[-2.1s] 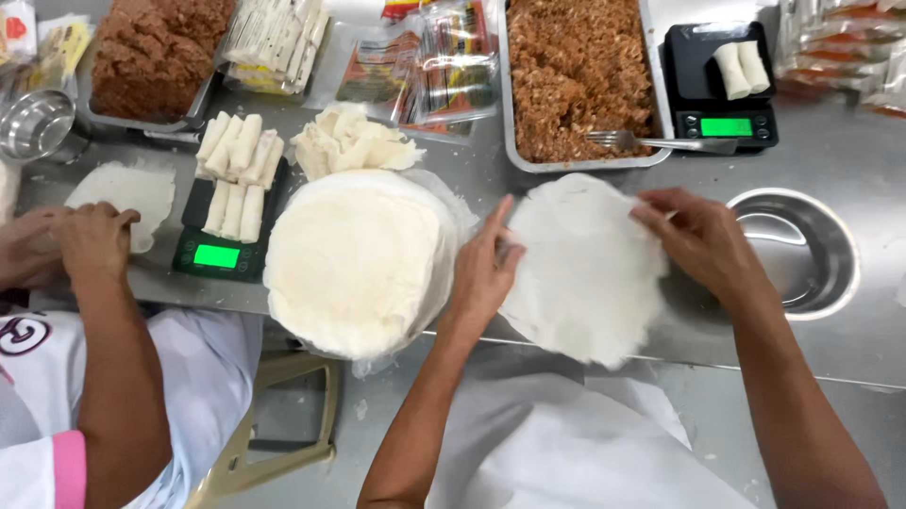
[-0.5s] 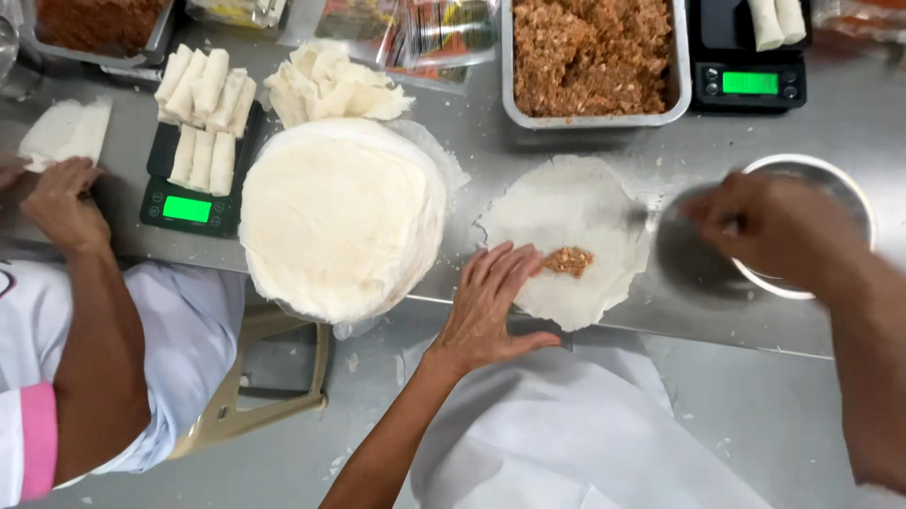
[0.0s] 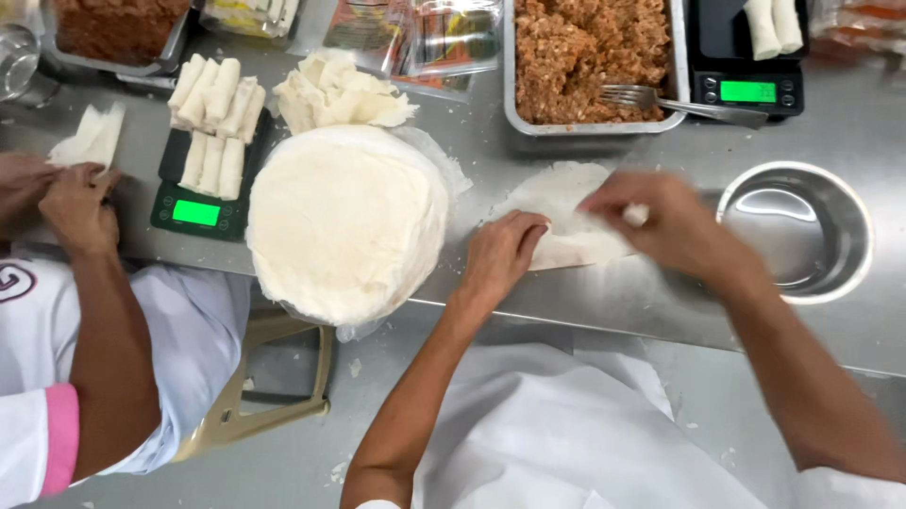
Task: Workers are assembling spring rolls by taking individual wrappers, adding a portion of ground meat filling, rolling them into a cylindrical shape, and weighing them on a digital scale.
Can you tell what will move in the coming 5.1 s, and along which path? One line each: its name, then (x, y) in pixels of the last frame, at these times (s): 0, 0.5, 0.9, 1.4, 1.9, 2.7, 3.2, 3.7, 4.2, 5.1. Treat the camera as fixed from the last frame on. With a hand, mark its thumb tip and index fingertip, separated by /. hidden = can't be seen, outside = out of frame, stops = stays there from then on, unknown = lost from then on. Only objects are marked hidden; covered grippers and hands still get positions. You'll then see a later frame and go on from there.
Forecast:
thin white spring roll wrapper: (566, 219) (572, 215) (576, 212) (555, 235) (575, 240) (567, 245) (565, 246) (568, 231) (571, 224) (565, 219)
left hand: (541, 227)/(546, 224) (543, 243)/(542, 242) (584, 265)/(594, 245) (514, 266)/(529, 256) (599, 302)/(580, 265) (598, 302)/(576, 253) (544, 289)/(562, 252) (561, 262)/(564, 235) (562, 228)/(564, 228) (557, 226)/(559, 217)
right hand: (600, 218)/(577, 211) (603, 253)/(610, 248) (625, 256)/(632, 243) (584, 283)/(561, 265) (695, 207)/(676, 187) (609, 211)/(570, 200) (596, 297)/(593, 255) (590, 257)/(582, 249) (590, 233)/(573, 221) (583, 221)/(568, 214)

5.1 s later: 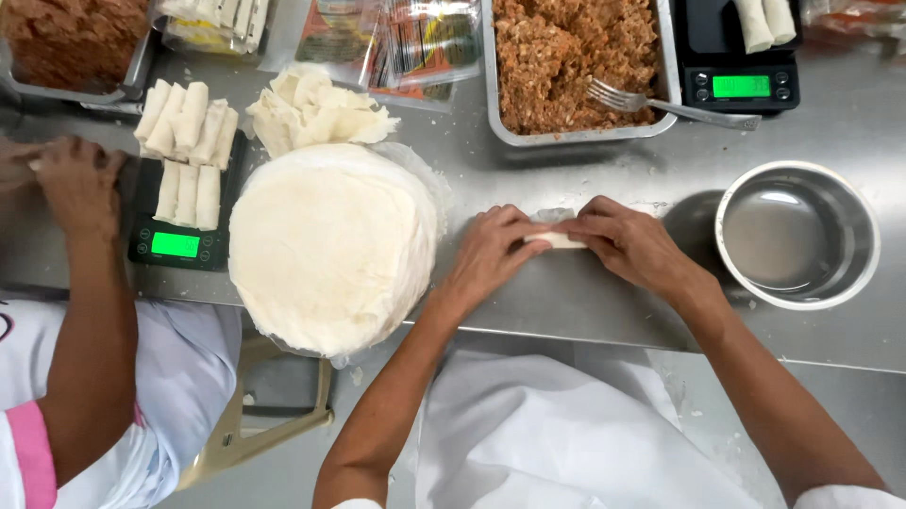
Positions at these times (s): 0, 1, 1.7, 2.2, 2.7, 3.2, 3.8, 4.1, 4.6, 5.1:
thin white spring roll wrapper: (556, 238) (596, 257) outside (782, 16) stops
thin white spring roll wrapper: hidden hidden hidden hidden (320, 256) (525, 267) (559, 225) (562, 222) (560, 227) (565, 252)
small bunch of round wrappers: hidden hidden hidden hidden (328, 240) (527, 250) (557, 215) (560, 213) (558, 220) (564, 246)
left hand: (548, 244)/(549, 234) (584, 275)/(592, 229) (746, 14)/outside (716, 122)/(712, 48) (344, 304)/(334, 275) (399, 294)/(411, 253) (523, 279)/(508, 251) (525, 272)/(514, 245) (526, 277)/(518, 254) (543, 295)/(520, 254)
right hand: (574, 238)/(559, 231) (589, 271)/(581, 234) (797, 4)/outside (809, 1)/(806, 5) (644, 199)/(612, 179) (660, 301)/(586, 298) (540, 281)/(535, 277) (556, 301)/(551, 281) (559, 298)/(558, 288) (571, 281)/(568, 280)

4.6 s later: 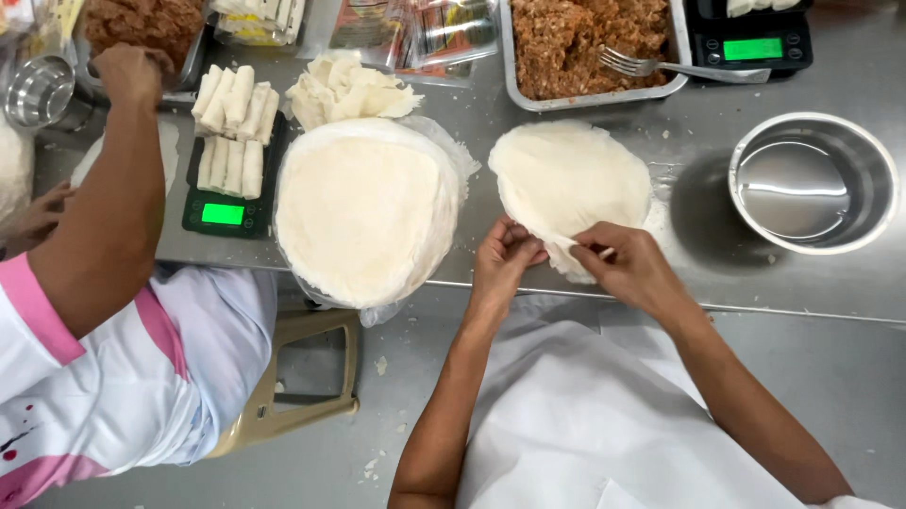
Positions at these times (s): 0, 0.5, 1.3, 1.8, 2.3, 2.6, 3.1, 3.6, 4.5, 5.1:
metal fork: (679, 68) (679, 68) (679, 68) (679, 68) (679, 68) (679, 68) (675, 54) (617, 77) (679, 145) (672, 67)
thin white spring roll wrapper: (571, 188) (576, 211) (569, 234) (554, 237) (613, 193) (578, 195) (575, 204) (574, 201) (574, 201) (573, 172)
small bunch of round wrappers: (571, 188) (577, 213) (563, 242) (548, 244) (374, 232) (357, 214) (358, 222) stops
left hand: (539, 240)/(531, 218) (555, 250)/(533, 215) (522, 246)/(531, 184) (516, 193)/(519, 175) (303, 208)/(309, 219) (374, 191)/(349, 172) (584, 260)/(574, 250) (591, 259)/(579, 218) (573, 295)/(560, 232) (557, 195)/(560, 176)
right hand: (570, 253)/(569, 245) (581, 238)/(579, 238) (568, 199)/(554, 175) (572, 183)/(573, 177) (666, 154)/(668, 150) (621, 144)/(616, 166) (698, 51)/(694, 41) (625, 71)/(612, 65) (704, 151)/(685, 147) (587, 212)/(570, 206)

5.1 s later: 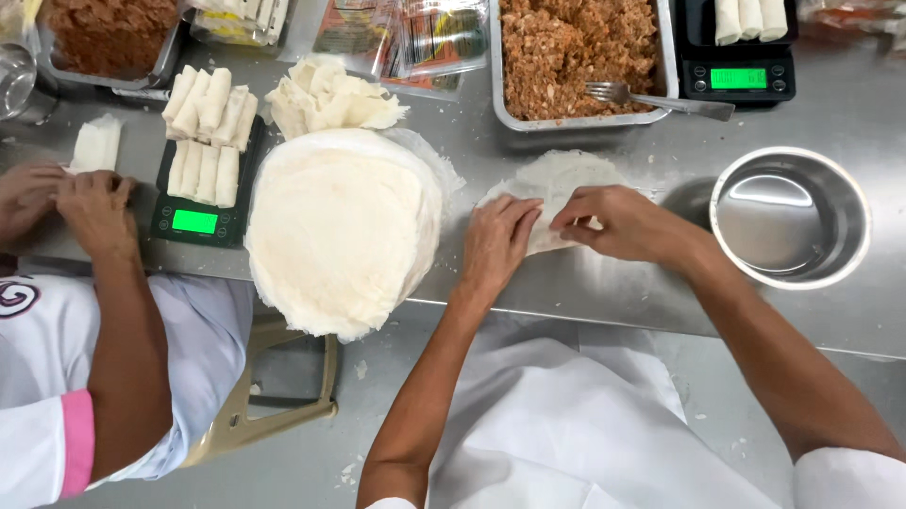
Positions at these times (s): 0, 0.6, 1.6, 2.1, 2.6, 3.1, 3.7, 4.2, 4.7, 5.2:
thin white spring roll wrapper: (558, 198) (560, 201) (553, 231) (555, 231) (553, 232) (552, 232) (556, 227) (556, 218) (555, 216) (551, 213)
left hand: (541, 218)/(544, 200) (585, 256)/(585, 239) (572, 282)/(570, 253) (582, 298)/(568, 245) (582, 298)/(569, 253) (529, 281)/(535, 258) (543, 256)/(547, 248) (549, 244)/(550, 239) (548, 223)/(548, 224) (544, 226)/(545, 212)
right hand: (570, 237)/(553, 231) (609, 242)/(622, 229) (580, 182)/(576, 208) (706, 198)/(666, 181) (593, 192)/(551, 184) (596, 273)/(581, 261) (577, 261)/(566, 251) (572, 249)/(565, 238) (570, 233)/(559, 225) (570, 224)/(563, 216)

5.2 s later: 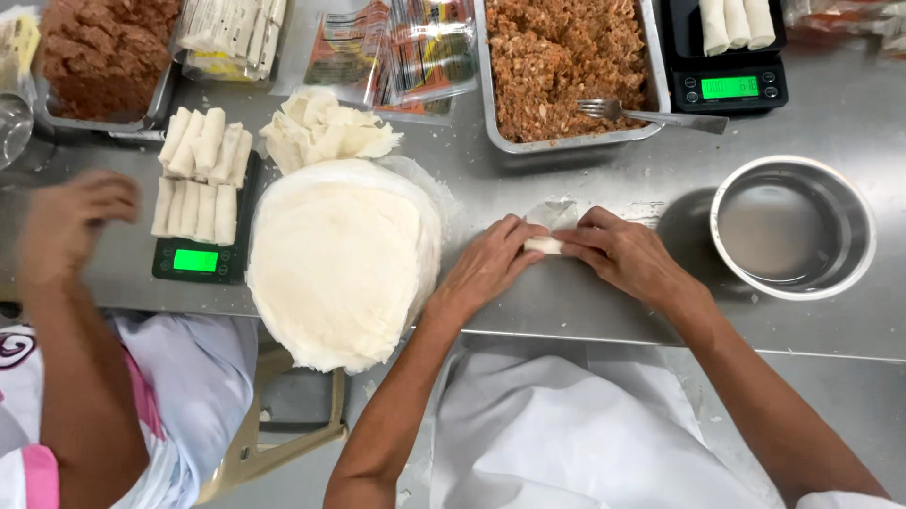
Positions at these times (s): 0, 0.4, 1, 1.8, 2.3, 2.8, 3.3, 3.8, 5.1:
thin white spring roll wrapper: (549, 238) (550, 226) (554, 240) outside (776, 16) stops
thin white spring roll wrapper: hidden hidden hidden hidden hidden (336, 258) (550, 259) (573, 225) (573, 261)
small bunch of round wrappers: (337, 271) (337, 271) (337, 271) (337, 271) (337, 271) (342, 251) (556, 249) (575, 221) (568, 263)
left hand: (543, 251)/(543, 237) (545, 232)/(545, 215) (555, 248)/(558, 204) (726, 56)/outside (751, 90)/(746, 6) (339, 350)/(354, 313) (420, 279)/(443, 245) (523, 283)/(480, 244) (530, 272)/(533, 260)
right hand: (569, 248)/(561, 240) (562, 228)/(552, 219) (564, 240)/(553, 226) (794, 4)/outside (796, 7)/(801, 26) (747, 107)/(713, 73) (649, 263)/(600, 279) (550, 294)/(544, 288) (584, 280)/(595, 232)

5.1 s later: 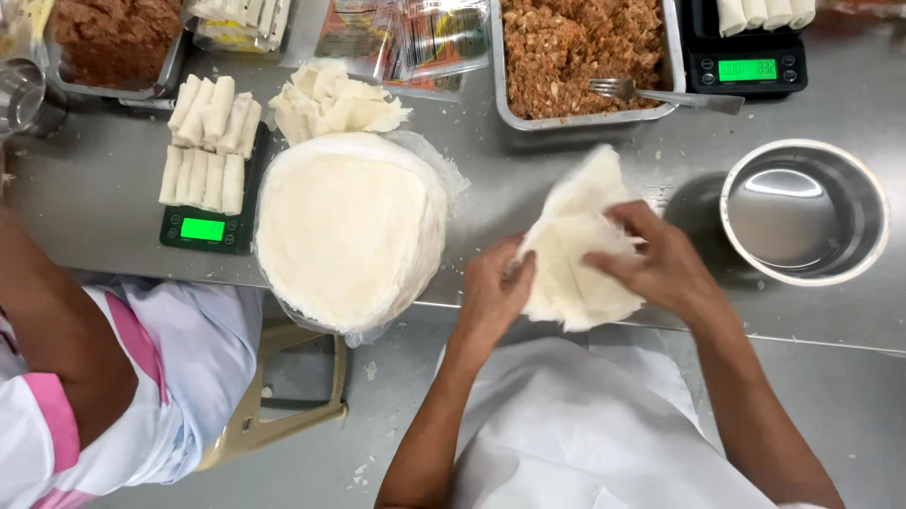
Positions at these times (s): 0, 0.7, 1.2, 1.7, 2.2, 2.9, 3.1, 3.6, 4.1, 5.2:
metal fork: (662, 96) (662, 96) (662, 96) (660, 91) (641, 94) (650, 115) (638, 94) (669, 93) stops
thin white spring roll wrapper: (580, 243) (562, 262) (603, 192) (581, 220) (572, 227) (549, 222) (548, 223) (563, 200) (557, 195) (558, 233)
small bunch of round wrappers: (575, 247) (552, 268) (351, 226) stops
left hand: (537, 252)/(540, 240) (500, 226)/(505, 208) (312, 197)/(266, 171) (530, 203)/(506, 183) (558, 199)/(527, 167) (563, 320)/(560, 295) (564, 300)/(559, 299) (547, 199)/(544, 199) (580, 245)/(581, 231) (585, 296)/(566, 241)
right hand: (591, 262)/(604, 214) (622, 212)/(600, 185) (615, 169)/(660, 172) (667, 96)/(667, 77) (664, 85)/(640, 86) (696, 127)/(670, 118) (672, 85)/(645, 87) (579, 236)/(565, 231) (594, 233)/(606, 224) (790, 226)/(771, 209)

